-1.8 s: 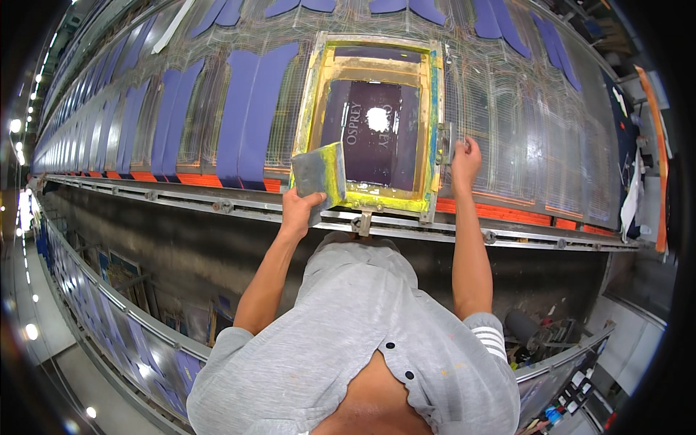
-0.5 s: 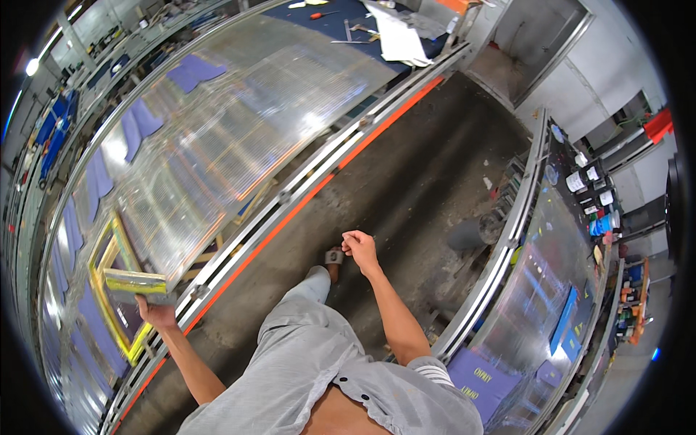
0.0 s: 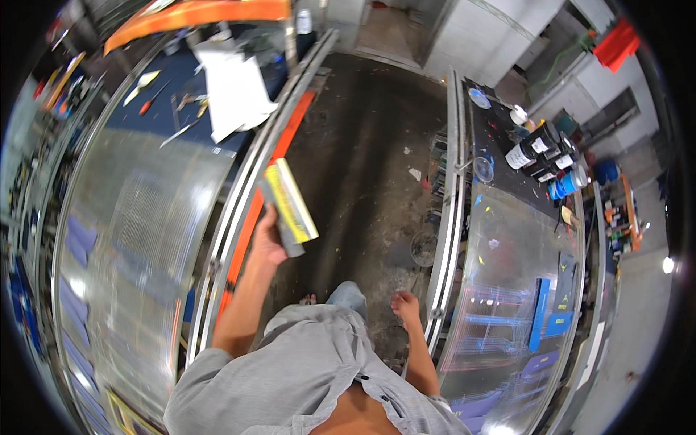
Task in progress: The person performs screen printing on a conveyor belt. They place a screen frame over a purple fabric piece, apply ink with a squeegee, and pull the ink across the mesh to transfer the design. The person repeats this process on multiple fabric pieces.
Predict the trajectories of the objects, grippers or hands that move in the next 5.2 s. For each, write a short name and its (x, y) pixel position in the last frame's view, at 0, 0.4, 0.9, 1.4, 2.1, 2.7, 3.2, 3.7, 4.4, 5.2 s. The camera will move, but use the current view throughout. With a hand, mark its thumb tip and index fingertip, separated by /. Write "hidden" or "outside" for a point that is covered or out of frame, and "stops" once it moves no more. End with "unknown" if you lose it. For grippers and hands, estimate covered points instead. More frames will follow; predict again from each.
gray-handled squeegee: (287, 207) (401, 74) (388, 24) outside outside outside (155, 15) (128, 30) (89, 60) (55, 101)
left hand: (263, 203)/(285, 201) (383, 83)/(404, 97) (377, 36)/(384, 43) (330, 14)/(336, 18) (249, 8)/(254, 10) (194, 21)/(197, 23) (153, 33)/(156, 33) (129, 47)/(132, 47) (90, 71)/(92, 72) (60, 115)/(61, 115)
right hand: (395, 295)/(392, 294) (413, 178)/(409, 180) (420, 107)/(418, 107) (401, 71)/(400, 74) (316, 32)/(318, 34) (228, 13)/(229, 14) (214, 29)/(216, 30) (159, 38)/(160, 38) (131, 63)/(132, 62) (73, 107)/(75, 107)

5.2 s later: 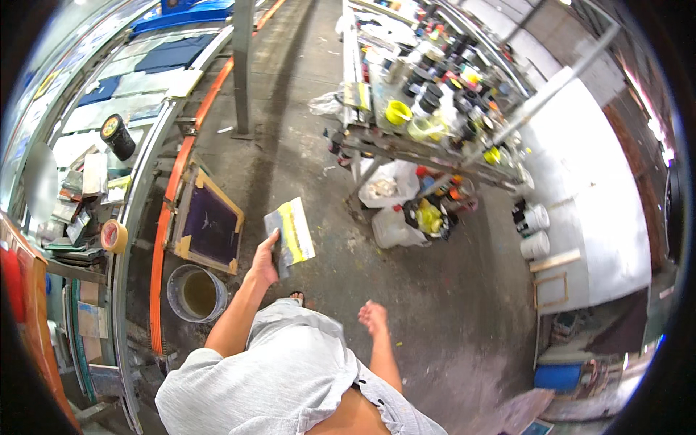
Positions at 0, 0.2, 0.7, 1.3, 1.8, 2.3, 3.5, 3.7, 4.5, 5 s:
gray-handled squeegee: (289, 236) (293, 175) (249, 139) (176, 119) (173, 142) (184, 120) (367, 90) (367, 90) hidden hidden
wooden squeegee with yellow ink: (355, 96) (355, 96) (351, 93) (253, 92) (126, 132) (126, 132) (126, 132) (126, 132) hidden hidden
wide wooden squeegee with yellow ink: (185, 83) (185, 83) (185, 83) (185, 83) (185, 83) (194, 84) (404, 169) (374, 166) outside hidden
left hand: (276, 230)/(291, 234) (268, 192)/(280, 195) (225, 192)/(232, 185) (180, 170)/(186, 165) (179, 188)/(184, 182) (175, 162)/(180, 164) (302, 161)/(296, 169) (304, 271)/(295, 276) outside outside
right hand: (368, 301)/(364, 306) (352, 262)/(351, 266) (350, 107)/(358, 107) (270, 106)/(270, 103) (173, 119)/(176, 123) (197, 106)/(195, 110) (397, 201)/(391, 196) (370, 186)/(363, 182) outside outside

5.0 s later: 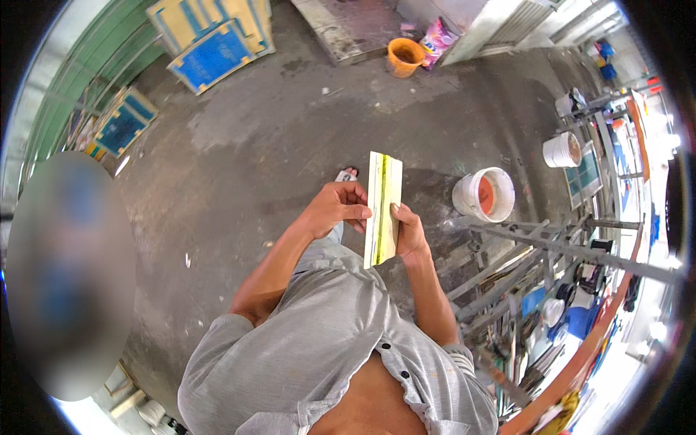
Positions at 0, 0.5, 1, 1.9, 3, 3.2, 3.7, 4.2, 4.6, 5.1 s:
wide wooden squeegee with yellow ink: (383, 210) (518, 69) (560, 31) (587, 38) (610, 74) (618, 92) (630, 130) (639, 175) (646, 209) (646, 236)
left hand: (370, 208)/(368, 204) (503, 84)/(496, 82) (555, 40)/(551, 39) (576, 38)/(575, 38) (597, 65)/(597, 64) (610, 87)/(613, 89) (620, 131)/(620, 133) (631, 173)/(631, 175) (640, 205)/(639, 210) (642, 231)/(640, 235)
right hand: (395, 204)/(371, 197) (498, 105)/(481, 96) (547, 56)/(534, 51) (575, 45)/(569, 40) (600, 76)/(600, 77) (608, 93)/(608, 95) (623, 133)/(623, 133) (642, 185)/(642, 186) (636, 219)/(635, 221) (620, 277)/(618, 277)

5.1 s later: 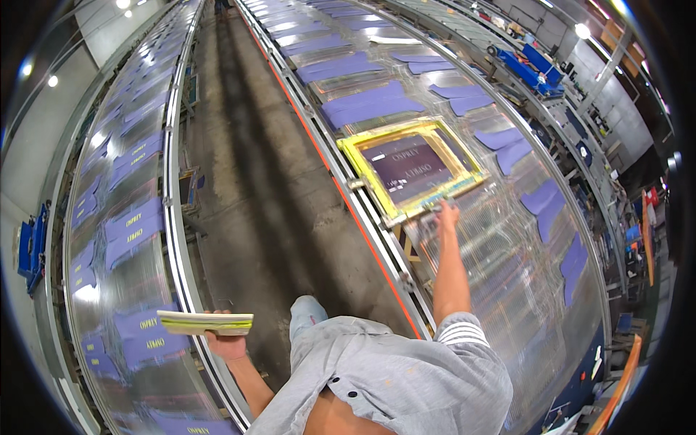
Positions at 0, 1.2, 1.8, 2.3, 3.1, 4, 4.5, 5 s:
yellow-edged screen printing frame: (410, 167) (371, 118) (371, 126) (372, 116) (372, 116) (372, 116) (368, 122) (353, 91)
wide wooden squeegee with yellow ink: (206, 323) (293, 68) (341, 102) (386, 112) (335, 124) (343, 123) (339, 126) (324, 102)
left hand: (205, 335)/(209, 315) (287, 70)/(297, 71) (328, 99)/(335, 98) (376, 103)/(377, 104) (326, 117)/(335, 119) (333, 116)/(343, 117) (331, 120)/(339, 122) (315, 97)/(324, 96)
right hand: (442, 202)/(445, 206) (402, 149)/(402, 156) (402, 155)/(403, 163) (393, 121)/(393, 121) (341, 135)/(343, 131) (349, 134)/(352, 128) (402, 158)/(408, 166) (384, 120)/(382, 124)

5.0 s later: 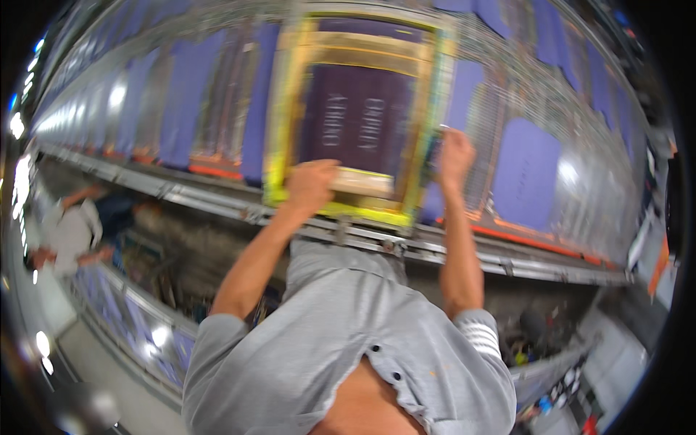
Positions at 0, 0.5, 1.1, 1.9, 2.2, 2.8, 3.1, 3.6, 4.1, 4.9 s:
yellow-edged screen printing frame: (357, 114) (290, 111) (284, 104) (284, 104) (284, 104) (284, 104) (290, 108) (207, 102) (188, 106) (182, 102)
wide wooden squeegee with yellow ink: (350, 181) (272, 179) (299, 104) (280, 158) (303, 78) (276, 171) (283, 170) (202, 157) (176, 168) (195, 87)
left hand: (328, 186)/(336, 172) (251, 182)/(262, 172) (276, 109)/(282, 102) (263, 158)/(272, 152) (281, 79)/(291, 77) (262, 175)/(271, 163) (267, 174)/(275, 165) (187, 162)/(194, 148) (165, 172)/(172, 162) (183, 90)/(193, 85)
right hand: (449, 131)/(445, 132) (376, 120)/(376, 124) (333, 90)/(345, 81) (300, 161)/(297, 157) (323, 79)/(320, 77) (292, 182)/(292, 171) (378, 121)/(390, 120) (278, 99)/(281, 100) (249, 98)/(257, 100) (202, 88)/(202, 84)

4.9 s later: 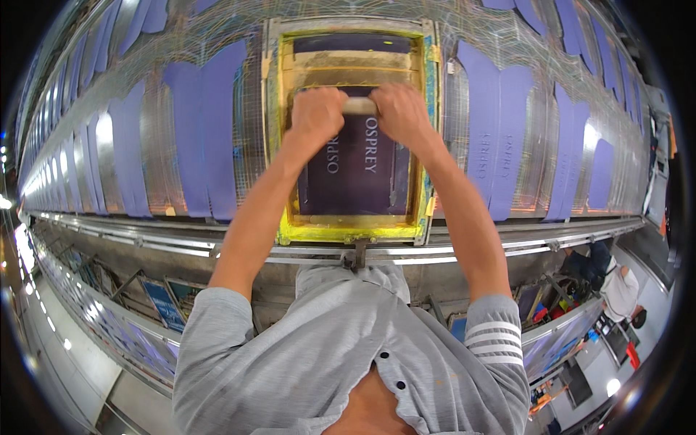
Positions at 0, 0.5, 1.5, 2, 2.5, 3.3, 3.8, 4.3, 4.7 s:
yellow-edged screen printing frame: (351, 130) (351, 130) (353, 132) (244, 134) (222, 142) (214, 143) stops
wide wooden squeegee with yellow ink: (358, 105) (355, 155) (353, 199) (253, 199) (227, 219) (225, 93) (226, 194) (222, 140) (229, 204)
left hand: (332, 109)/(343, 101) (329, 159)/(339, 152) (337, 209)/(344, 193) (235, 209)/(240, 193) (211, 225)/(218, 213) (203, 103)/(211, 93) (209, 199)/(219, 188) (207, 149)/(216, 136) (216, 209)/(220, 197)
right hand: (380, 110)/(379, 104) (381, 157)/(378, 156) (443, 132)/(452, 126) (336, 122)/(340, 120) (304, 127)/(309, 127) (243, 100)/(247, 94) (242, 194)/(240, 190) (241, 142)/(237, 137) (241, 208)/(242, 180)

